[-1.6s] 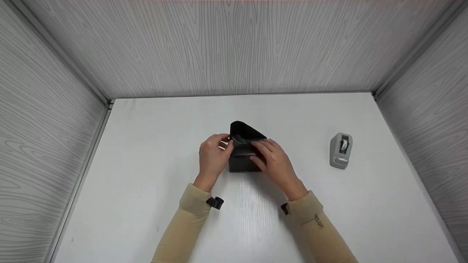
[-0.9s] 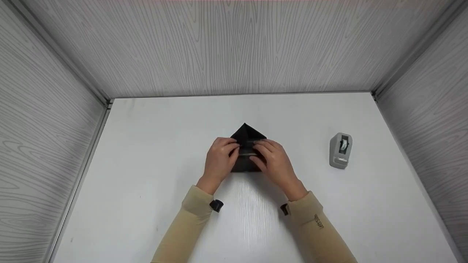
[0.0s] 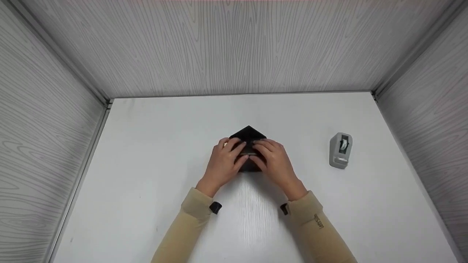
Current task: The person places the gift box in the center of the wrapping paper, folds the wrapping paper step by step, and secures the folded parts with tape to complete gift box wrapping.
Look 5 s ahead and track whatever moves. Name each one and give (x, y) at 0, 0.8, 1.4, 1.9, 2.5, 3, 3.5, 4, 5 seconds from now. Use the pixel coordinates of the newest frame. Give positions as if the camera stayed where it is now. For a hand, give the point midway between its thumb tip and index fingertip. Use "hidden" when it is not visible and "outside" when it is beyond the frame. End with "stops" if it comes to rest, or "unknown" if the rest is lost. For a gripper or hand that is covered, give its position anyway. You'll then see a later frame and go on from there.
left hand: (243, 146) (233, 152) (242, 146) (232, 137) (237, 132) stops

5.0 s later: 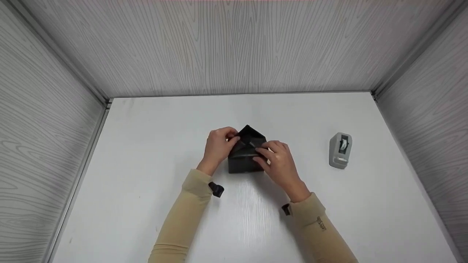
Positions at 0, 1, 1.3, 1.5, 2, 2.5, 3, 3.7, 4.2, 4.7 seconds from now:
left hand: (236, 132) (241, 128) (242, 127) (243, 127) (244, 133) (245, 144) (245, 148) (242, 151) (238, 149) (238, 147)

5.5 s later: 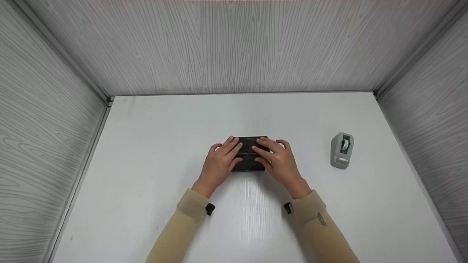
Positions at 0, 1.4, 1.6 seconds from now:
right hand: (251, 149) (295, 147) (325, 143)

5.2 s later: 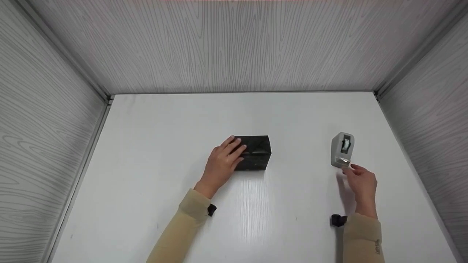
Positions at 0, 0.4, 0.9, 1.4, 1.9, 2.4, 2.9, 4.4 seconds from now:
piece of clear tape: (344, 164) (344, 164) (345, 166) (331, 167) (283, 168) (255, 158) (249, 152) (250, 152)
right hand: (341, 165) (343, 164) (344, 164) (327, 164) (280, 160) (253, 154) (245, 147) (245, 154)

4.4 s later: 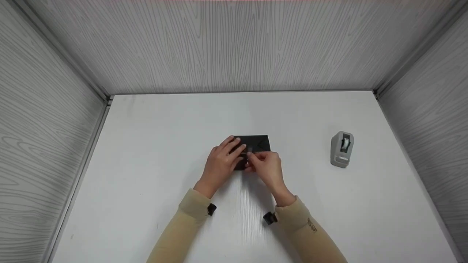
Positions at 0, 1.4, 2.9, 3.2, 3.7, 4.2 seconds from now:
left hand: (240, 148) (244, 149) (229, 147) stops
right hand: (244, 153) (252, 157) (263, 148) (264, 151) stops

